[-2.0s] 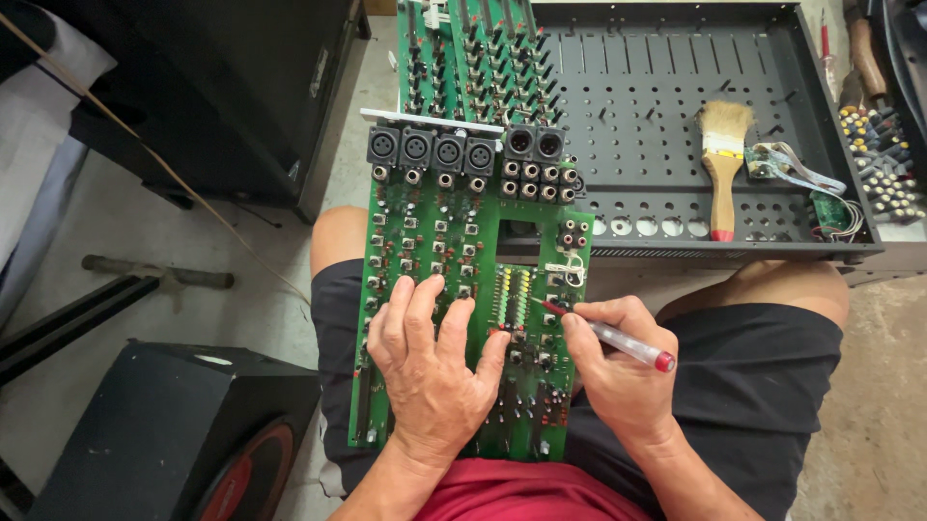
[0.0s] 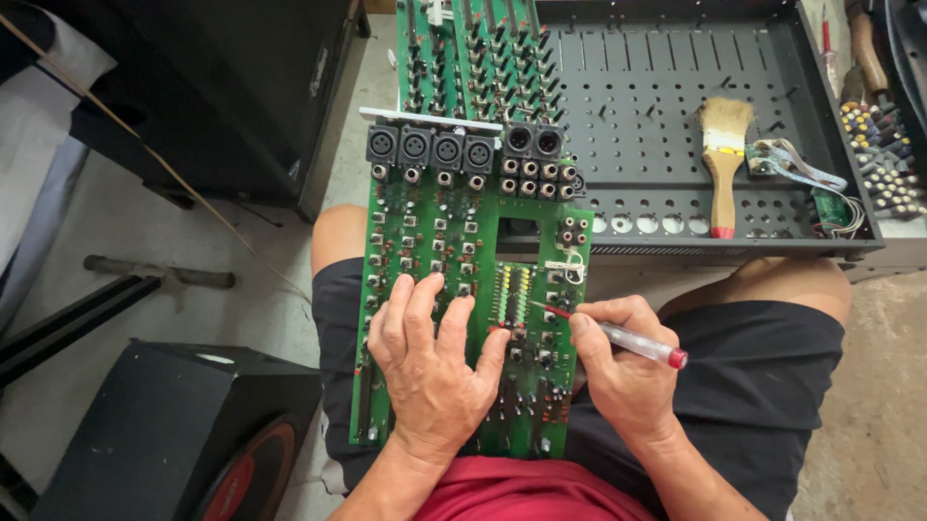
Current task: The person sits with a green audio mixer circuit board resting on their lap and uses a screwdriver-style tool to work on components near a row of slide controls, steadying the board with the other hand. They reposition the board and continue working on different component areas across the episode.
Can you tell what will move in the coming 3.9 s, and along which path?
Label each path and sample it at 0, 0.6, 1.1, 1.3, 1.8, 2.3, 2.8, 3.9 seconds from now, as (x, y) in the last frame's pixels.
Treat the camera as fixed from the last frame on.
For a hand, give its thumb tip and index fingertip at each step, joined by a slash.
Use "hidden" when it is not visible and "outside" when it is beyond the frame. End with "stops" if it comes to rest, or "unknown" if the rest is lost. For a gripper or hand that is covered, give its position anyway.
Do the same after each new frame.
red and clear tester screwdriver: (614, 334) (573, 377) (608, 340) (605, 338) (599, 358) (594, 358) (604, 363) (607, 352)
left hand: (503, 332)/(466, 298) (503, 332)/(466, 298) (502, 331)/(466, 297) (501, 332)/(465, 298) (502, 342)/(464, 297) outside/(669, 511) outside/(710, 515) outside/(714, 501)
right hand: (578, 317)/(583, 315) (544, 345)/(551, 336) (571, 321)/(579, 320) (564, 323)/(573, 319) (559, 334)/(567, 330) (558, 338)/(568, 334) (569, 339)/(580, 337) (571, 330)/(583, 326)

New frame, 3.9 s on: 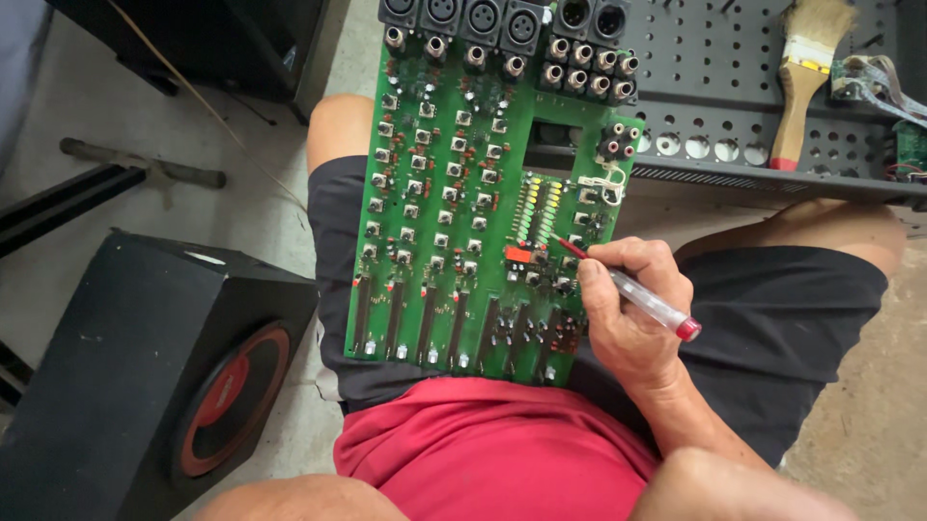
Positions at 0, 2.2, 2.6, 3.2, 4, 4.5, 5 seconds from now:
red and clear tester screwdriver: (627, 288) (670, 280) (673, 281) (642, 289) (631, 293) (621, 294) (633, 287)
right hand: (589, 260)/(604, 256) (638, 250)/(646, 246) (637, 254)/(640, 244) (596, 261)/(610, 260) (587, 259)/(599, 262) (580, 265)/(595, 264) (590, 259)/(603, 259)

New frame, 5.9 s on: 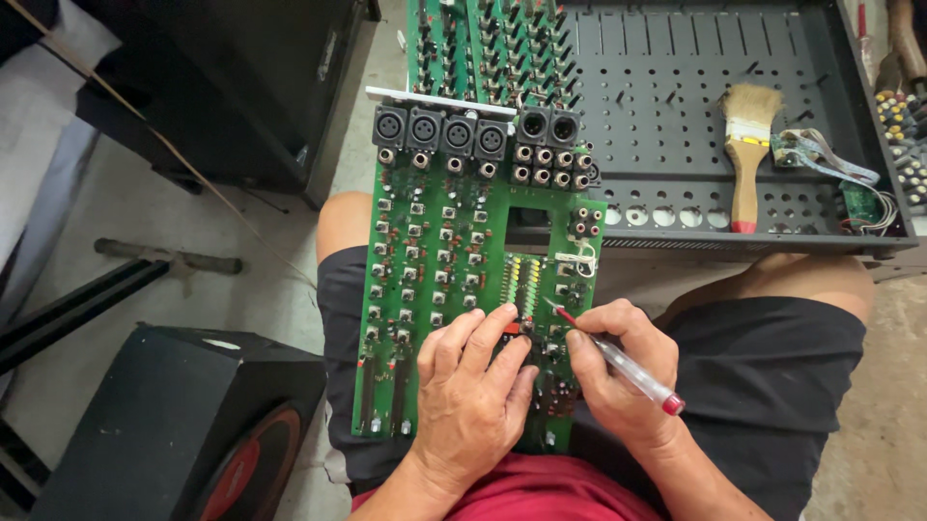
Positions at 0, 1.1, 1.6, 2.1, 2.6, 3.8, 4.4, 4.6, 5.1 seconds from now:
red and clear tester screwdriver: (614, 356) (612, 349) (622, 351) (567, 360) (547, 357) (529, 358) (531, 367) (530, 369) (563, 362)
green mixer circuit board with XLR sockets: (478, 279) (477, 280) (480, 280) (464, 278) (463, 277) (440, 273) (450, 278) stops
left hand: (529, 374)/(523, 341) (532, 374)/(523, 342) (528, 370)/(521, 339) (515, 364)/(504, 336) (512, 366)/(502, 335) (490, 369)/(478, 334) (495, 369)/(487, 335) (497, 371)/(490, 338) (505, 371)/(496, 340)
right hand: (573, 329)/(586, 324) (577, 326)/(581, 318) (583, 326)/(600, 316) (535, 335)/(538, 323) (524, 337)/(520, 315) (501, 336)/(499, 322) (506, 342)/(505, 328) (505, 346)/(504, 326) (527, 339)/(531, 327)

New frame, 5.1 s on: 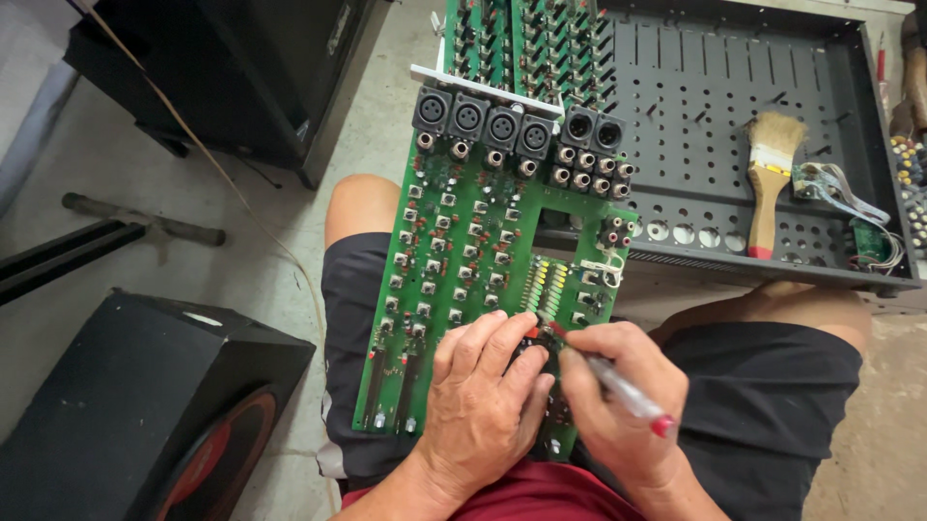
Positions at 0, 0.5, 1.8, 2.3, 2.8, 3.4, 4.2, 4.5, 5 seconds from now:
red and clear tester screwdriver: (610, 376) (614, 374) (645, 374) (650, 375) (677, 375) (638, 368) (632, 358) stops
green mixer circuit board with XLR sockets: (492, 281) (496, 280) (510, 280) (512, 280) (536, 296) stops
left hand: (544, 380)/(540, 348) (548, 381)/(545, 349) (549, 375)/(552, 327) (549, 378)/(548, 351) (574, 388)/(565, 353) (555, 393)/(568, 352) (563, 394)/(575, 339) (561, 398)/(576, 339) (551, 395)/(570, 349)
right hand: (569, 348)/(578, 337) (575, 347)/(590, 337) (605, 345)/(617, 347) (609, 345)/(620, 350) (636, 349)/(633, 352) (606, 379)/(596, 322) (609, 386)/(600, 293) (613, 385)/(602, 287) (603, 385)/(594, 295)

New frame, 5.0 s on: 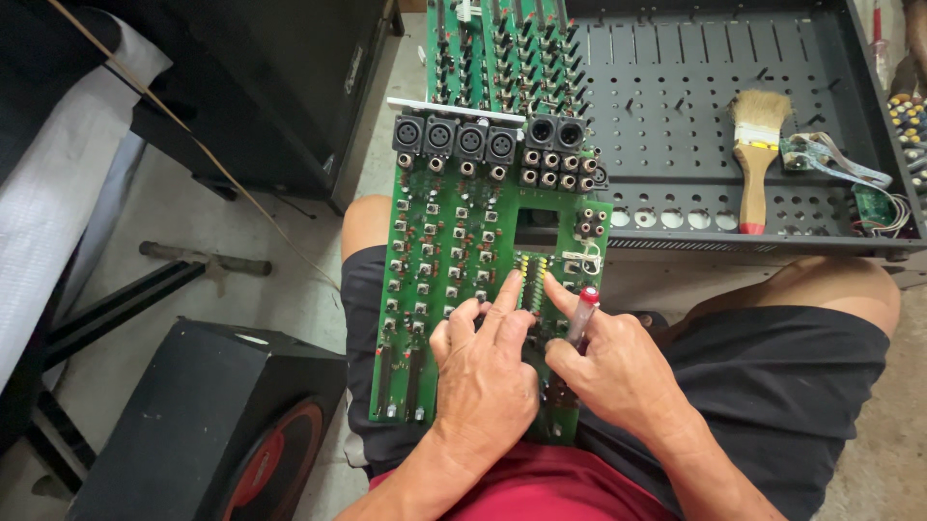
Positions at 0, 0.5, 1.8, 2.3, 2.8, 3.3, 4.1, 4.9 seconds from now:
red and clear tester screwdriver: (578, 323) (583, 325) (622, 292) (629, 299) stops
green mixer circuit board with XLR sockets: (492, 278) (491, 276) (499, 279) (513, 290) stops
left hand: (514, 363)/(525, 320) (505, 362)/(520, 333) (527, 303)/(504, 245) (540, 315)/(518, 258) (541, 312)/(519, 262) (541, 301)/(518, 262) (544, 288)/(517, 263) (540, 277)/(515, 263)
right hand: (558, 350)/(547, 271) (556, 344)/(548, 288) (600, 293)/(609, 305) (610, 303)/(615, 309) stops

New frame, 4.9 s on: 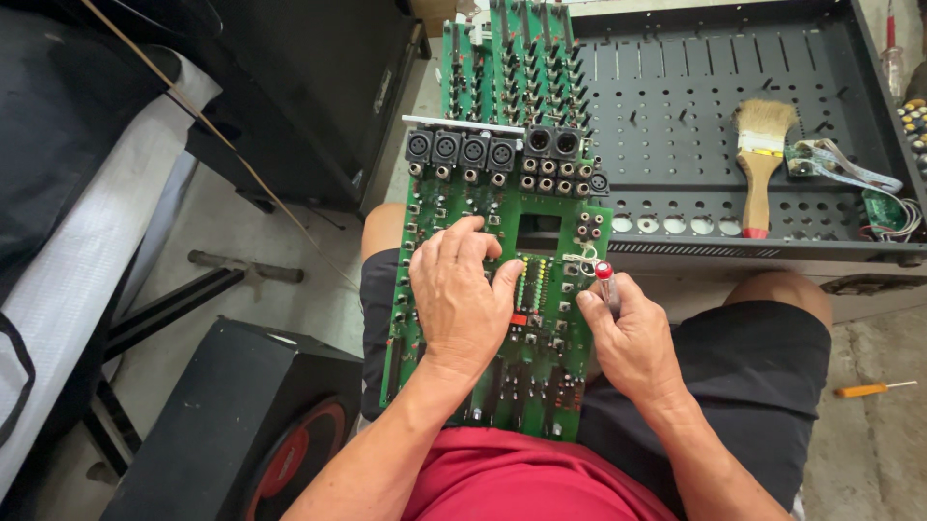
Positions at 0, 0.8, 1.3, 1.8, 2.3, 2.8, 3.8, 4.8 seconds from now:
red and clear tester screwdriver: (608, 292) (615, 290) (549, 323) (535, 319) (537, 320) (533, 321) (663, 318) (565, 319)
green mixer circuit board with XLR sockets: (497, 282) (497, 280) (454, 264) stops
left hand: (518, 266)/(493, 253) (519, 261)/(496, 244) (495, 313)/(480, 287) (486, 315)/(474, 281) (488, 314)/(476, 281) (491, 316)/(477, 281) (494, 317)/(480, 287) (492, 317)/(480, 288)
right hand: (586, 294)/(598, 305) (590, 293)/(596, 297) (531, 314)/(528, 287) (516, 312)/(517, 272) (518, 314)/(515, 275) (519, 320)/(517, 271) (630, 287)/(616, 280) (541, 307)/(548, 287)

